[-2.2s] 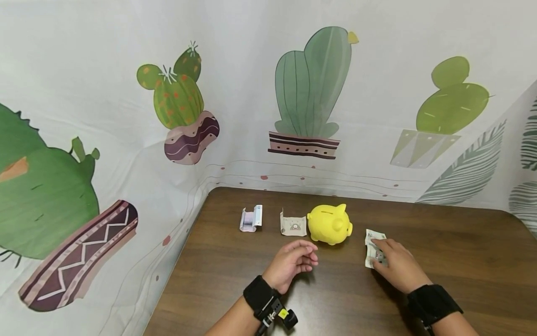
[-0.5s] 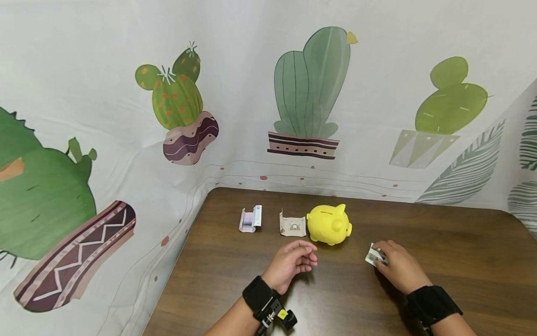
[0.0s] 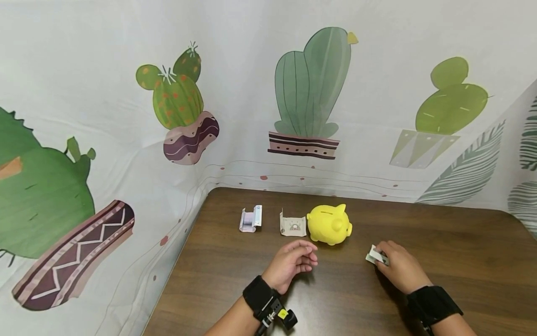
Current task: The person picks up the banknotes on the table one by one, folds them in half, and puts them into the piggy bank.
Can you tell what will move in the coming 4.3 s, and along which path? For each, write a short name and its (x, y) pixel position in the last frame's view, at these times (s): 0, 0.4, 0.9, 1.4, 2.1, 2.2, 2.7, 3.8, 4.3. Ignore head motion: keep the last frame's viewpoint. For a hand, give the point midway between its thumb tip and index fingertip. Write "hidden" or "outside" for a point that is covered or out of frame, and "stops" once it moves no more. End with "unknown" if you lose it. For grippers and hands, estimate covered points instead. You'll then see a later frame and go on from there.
pale green banknote: (376, 255) (374, 254) (370, 249) (366, 246) (345, 248) (341, 248) (329, 255) (322, 253) (321, 254)
right hand: (372, 259) (371, 258) (367, 252) (362, 249) (336, 243) (332, 243) (318, 249) stops

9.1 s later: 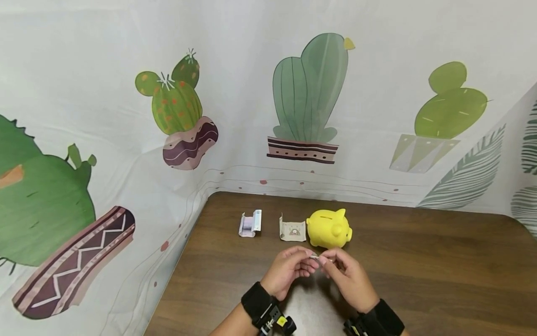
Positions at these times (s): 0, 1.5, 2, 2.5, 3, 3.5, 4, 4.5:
pale green banknote: (320, 259) (323, 261) (325, 251) (335, 226) (338, 217) (336, 216) (333, 216) (330, 217)
right hand: (317, 259) (316, 258) (320, 249) (330, 226) (333, 216) (331, 215) (327, 216) (324, 216)

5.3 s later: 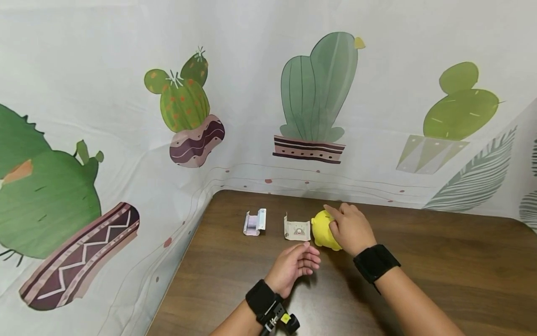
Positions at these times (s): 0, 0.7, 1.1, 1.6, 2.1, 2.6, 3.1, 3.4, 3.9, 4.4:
left hand: (310, 248) (312, 250) (312, 250) (312, 250) (313, 251) (309, 250) (297, 240) (285, 231) (270, 219) (264, 218)
right hand: (325, 213) (331, 220) (330, 226) (329, 228) (328, 224) (329, 221) (329, 226) (329, 229) (336, 232) (334, 233)

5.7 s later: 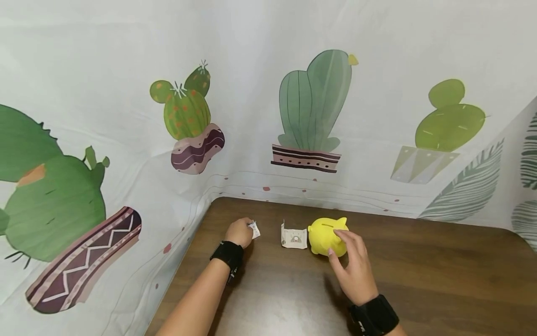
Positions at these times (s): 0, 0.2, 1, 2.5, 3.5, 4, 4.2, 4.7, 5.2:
purple banknote: (253, 230) (256, 230) (273, 225) (313, 251) (318, 252) stops
left hand: (248, 224) (251, 225) (270, 222) (309, 249) (309, 246) (306, 244) (309, 247) stops
right hand: (329, 241) (329, 241) (326, 242) (314, 248) (315, 253) stops

